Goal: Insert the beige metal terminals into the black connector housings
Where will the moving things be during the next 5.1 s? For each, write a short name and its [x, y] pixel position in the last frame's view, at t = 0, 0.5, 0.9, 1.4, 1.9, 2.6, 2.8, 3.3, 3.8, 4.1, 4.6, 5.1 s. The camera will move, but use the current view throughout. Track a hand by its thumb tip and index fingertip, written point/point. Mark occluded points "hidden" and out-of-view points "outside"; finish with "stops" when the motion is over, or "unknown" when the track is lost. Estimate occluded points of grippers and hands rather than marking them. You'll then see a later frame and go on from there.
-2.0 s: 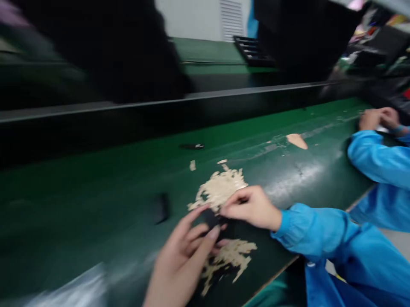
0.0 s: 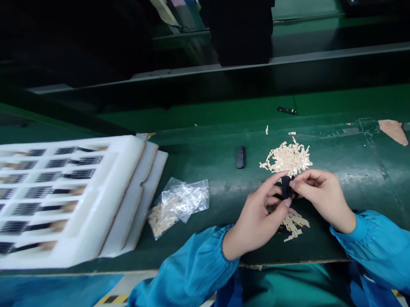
black connector housing: [286, 188] [286, 188] [286, 189] [285, 189] [285, 188] [284, 189] [286, 190] [288, 191] [284, 193] [284, 192] [286, 194] [281, 198]
left hand: [290, 202]/[290, 173] [290, 204]/[289, 174] [291, 203]/[290, 173] [291, 205]/[290, 174] [290, 203]/[286, 173] [289, 204]/[286, 173] [291, 205]/[289, 174] [291, 193]/[288, 199] [290, 192]/[284, 206] [288, 190]/[282, 205] [291, 193]/[282, 209] [284, 197]/[273, 207]
right hand: [290, 185]/[293, 187] [291, 185]/[294, 188] [290, 186]/[292, 188] [290, 187]/[293, 188] [290, 188]/[294, 191] [289, 193]/[293, 189] [288, 195]/[293, 192] [290, 189]/[297, 192] [285, 198]/[294, 196] [294, 188]/[298, 182] [297, 182]/[301, 187] [293, 198]/[282, 191]

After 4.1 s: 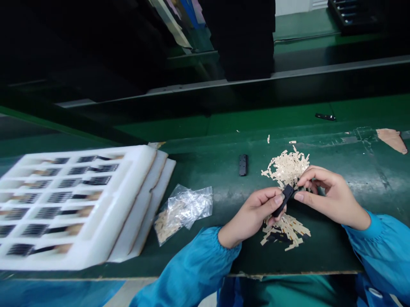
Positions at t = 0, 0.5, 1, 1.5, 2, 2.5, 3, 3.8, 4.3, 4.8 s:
black connector housing: [284, 199] [286, 201] [281, 205] [292, 196] [258, 203] [270, 208] [266, 204] [258, 197] [264, 205] [269, 201]
beige metal terminal strip: hidden hidden hidden hidden [305, 177] hidden hidden [280, 199] [283, 209] [282, 195]
left hand: [287, 197]/[282, 212] [290, 200]/[282, 216] [284, 203]/[273, 214] [292, 196]/[279, 208] [264, 200]/[267, 196] [274, 213]/[274, 212] [278, 212]/[280, 205] [274, 195]/[273, 202] [278, 205]/[276, 212] [277, 198]/[286, 201]
right hand: [294, 195]/[298, 189] [296, 189]/[300, 194] [293, 205]/[282, 198] [295, 202]/[296, 201] [305, 172]/[308, 180] [294, 220]/[287, 218] [276, 211]/[287, 209] [286, 211]/[292, 216] [290, 216]/[287, 213] [287, 198]/[286, 204]

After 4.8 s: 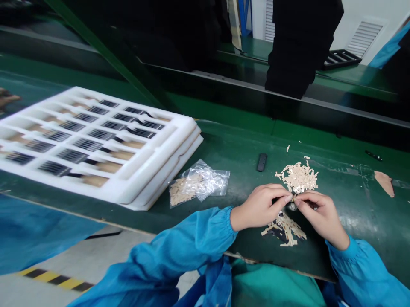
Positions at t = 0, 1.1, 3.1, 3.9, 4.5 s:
black connector housing: [282, 199] [285, 195] [286, 203] [294, 196] [297, 195]
left hand: [291, 197]/[295, 203] [290, 197]/[291, 199] [297, 212]/[296, 210] [297, 203]/[299, 203] [300, 204]/[300, 199]
right hand: [296, 201]/[293, 206] [300, 199]/[299, 200] [300, 208]/[299, 202] [301, 199]/[300, 204] [301, 199]/[301, 204]

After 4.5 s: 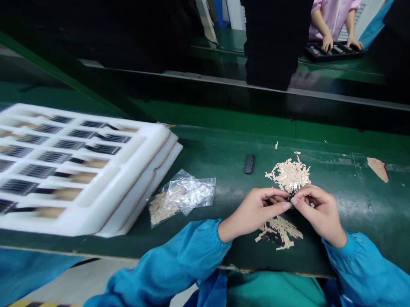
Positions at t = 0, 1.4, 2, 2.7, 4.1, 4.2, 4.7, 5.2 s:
black connector housing: [286, 198] [249, 164] stops
black connector housing: [249, 164] [267, 171] [279, 187] [278, 187] [280, 196] stops
left hand: [291, 205]/[292, 199] [269, 175]/[268, 177] [287, 198]/[284, 194] [282, 193]/[284, 173] [280, 205]/[286, 184] stops
right hand: [292, 199]/[293, 204] [283, 197]/[285, 201] [284, 203]/[286, 210] [290, 191]/[293, 195] [287, 193]/[287, 196] stops

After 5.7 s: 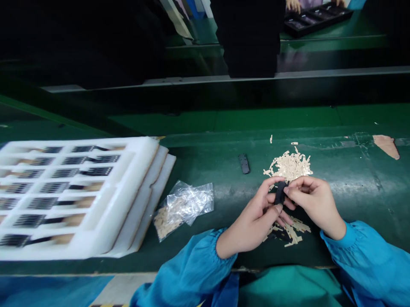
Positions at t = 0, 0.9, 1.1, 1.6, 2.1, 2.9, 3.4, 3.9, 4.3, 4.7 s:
black connector housing: [279, 194] [279, 194] [279, 194] [279, 193] [280, 195] [276, 198] [276, 201] stops
left hand: [283, 205]/[285, 182] [283, 205]/[283, 181] [283, 205]/[284, 182] [282, 204]/[284, 181] [284, 207]/[287, 183] [276, 196]/[287, 187] [279, 198]/[280, 203] [284, 195]/[278, 208] [279, 200]/[277, 207] [280, 199]/[279, 206]
right hand: [284, 191]/[289, 193] [283, 196]/[289, 200] [283, 197]/[289, 200] [281, 197]/[290, 196] [284, 190]/[292, 199] [282, 197]/[281, 202] [284, 194]/[281, 201] [286, 198]/[285, 203] [282, 197]/[282, 201] [282, 194]/[282, 198]

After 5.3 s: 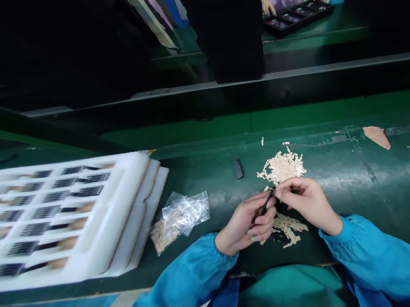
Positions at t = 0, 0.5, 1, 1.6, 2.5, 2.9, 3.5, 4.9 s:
black connector housing: [267, 203] [271, 206] [271, 206] [273, 202] [275, 195] [273, 198] [275, 199] [277, 195]
left hand: [272, 199]/[268, 208] [276, 203]/[274, 211] [276, 203]/[274, 212] [277, 195]/[272, 209] [268, 196]/[267, 212] [272, 195]/[269, 211] [274, 196]/[268, 209] [275, 200]/[279, 210]
right hand: [275, 194]/[275, 198] [277, 202]/[276, 209] [280, 201]/[277, 209] [281, 197]/[285, 206] [279, 197]/[282, 201] [276, 196]/[283, 195] [276, 201]/[282, 192] [281, 193]/[279, 192]

